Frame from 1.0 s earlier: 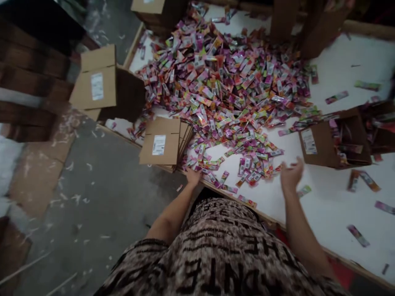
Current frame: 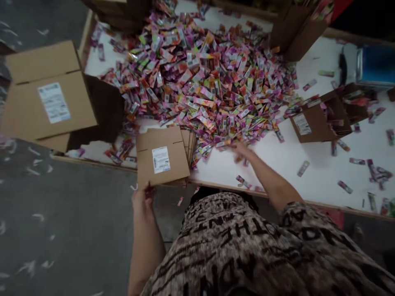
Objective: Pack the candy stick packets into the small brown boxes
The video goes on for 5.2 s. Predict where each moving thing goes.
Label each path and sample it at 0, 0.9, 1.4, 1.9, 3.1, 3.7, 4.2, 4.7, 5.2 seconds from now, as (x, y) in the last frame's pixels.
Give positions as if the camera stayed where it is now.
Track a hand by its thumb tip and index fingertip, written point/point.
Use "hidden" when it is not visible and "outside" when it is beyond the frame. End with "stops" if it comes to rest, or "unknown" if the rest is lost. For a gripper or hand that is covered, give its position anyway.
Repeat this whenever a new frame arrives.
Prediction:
small brown cardboard box with label: (162, 156) (249, 160) (257, 170) (258, 171) (218, 171) (209, 162) (213, 161) (219, 158) (230, 157)
left hand: (151, 181)/(143, 185) (237, 154)/(231, 150) (259, 186)/(254, 176) (260, 178)/(256, 176) (209, 168)/(201, 165) (210, 163)/(200, 162) (214, 164)/(208, 163) (222, 161)/(216, 158) (236, 163)/(230, 157)

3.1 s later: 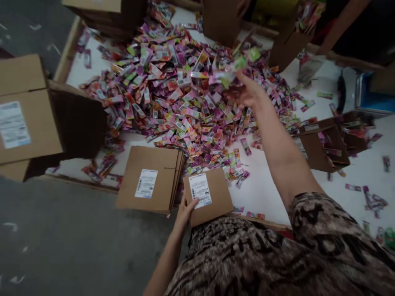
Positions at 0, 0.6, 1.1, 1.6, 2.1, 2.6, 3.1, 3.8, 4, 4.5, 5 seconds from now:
small brown cardboard box with label: (207, 196) (201, 181) (206, 178) (214, 177) (225, 182) (231, 196) (231, 190) (231, 182) (233, 179) (229, 185) (239, 185)
left hand: (197, 197)/(189, 188) (199, 188)/(189, 184) (204, 187)/(198, 184) (212, 186)/(207, 179) (227, 191)/(221, 181) (219, 196)/(223, 183) unknown
right hand: (238, 76)/(235, 84) (236, 146)/(238, 142) (259, 112)/(268, 108) (237, 162)/(234, 158) (242, 180)/(238, 168) (242, 203)/(237, 190) (265, 179)/(269, 168) (257, 168)/(264, 161) (247, 175)/(251, 161) (229, 196)/(232, 184) (249, 207)/(244, 191)

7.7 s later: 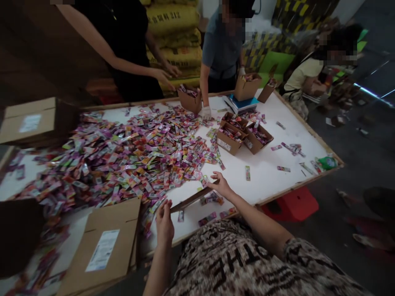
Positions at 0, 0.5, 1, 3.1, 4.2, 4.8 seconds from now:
small brown cardboard box with label: (190, 198) (203, 199) (197, 212) (174, 192) (179, 189) (189, 186)
left hand: (165, 204)/(166, 201) (198, 211)/(189, 198) (191, 225)/(185, 222) (166, 199)/(165, 202) (169, 197)/(162, 180) (186, 189)/(186, 188)
right hand: (207, 183)/(213, 172) (208, 195)/(208, 187) (201, 203)/(203, 195) (178, 173)/(178, 171) (180, 191)/(176, 182) (184, 186)/(184, 188)

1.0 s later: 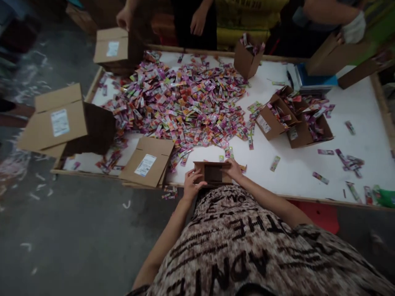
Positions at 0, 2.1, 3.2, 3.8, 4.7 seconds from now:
small brown cardboard box with label: (214, 173) (199, 145) (204, 147) (213, 149) (222, 154)
left hand: (207, 180)/(203, 176) (193, 152)/(191, 154) (197, 150)/(196, 133) (211, 151)/(211, 150) (211, 138)/(209, 143)
right hand: (221, 168)/(225, 163) (208, 135)/(209, 133) (209, 149)/(208, 141) (211, 148)/(209, 149) (237, 162)/(242, 152)

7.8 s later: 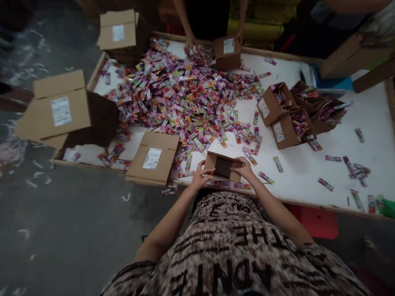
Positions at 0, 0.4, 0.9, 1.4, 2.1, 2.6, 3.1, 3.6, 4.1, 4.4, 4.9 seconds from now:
small brown cardboard box with label: (222, 168) (225, 163) (227, 162) (225, 163) (193, 171) (193, 171) (193, 173) (194, 176) stops
left hand: (214, 174)/(212, 169) (219, 170)/(214, 167) (222, 160)/(224, 160) (226, 176)/(234, 156) (182, 172)/(176, 171) (185, 172)/(176, 170) (185, 173)/(184, 175) (186, 174)/(185, 178) stops
right hand: (230, 168)/(234, 160) (237, 169)/(237, 160) (231, 165)/(230, 163) (233, 164)/(230, 163) (203, 127)/(203, 116) (219, 135)/(223, 137) unknown

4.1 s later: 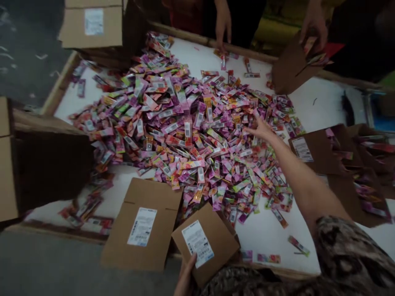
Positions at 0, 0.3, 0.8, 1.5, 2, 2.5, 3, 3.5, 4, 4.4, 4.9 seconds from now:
small brown cardboard box with label: (206, 243) (207, 241) (208, 241) (206, 235) (206, 243) (207, 250) (207, 234) (230, 211) (221, 222) (235, 249) (235, 219)
left hand: (195, 252)/(191, 245) (195, 251)/(190, 244) (196, 250)/(192, 243) (197, 246)/(192, 236) (197, 258)/(197, 247) (199, 269)/(197, 256) (204, 245)/(196, 234) (225, 227)/(218, 213) (225, 234)/(219, 222) (219, 284)/(218, 227) (231, 222)/(232, 218)
right hand: (241, 132)/(249, 118) (206, 135)/(209, 124) (213, 135)/(213, 118) (258, 148)/(266, 140) (256, 198)/(264, 177) (243, 161)/(246, 154) (308, 191)/(306, 192) (256, 198)/(253, 190) (247, 232)/(243, 220) (259, 257)/(257, 227) (238, 225)/(235, 218)

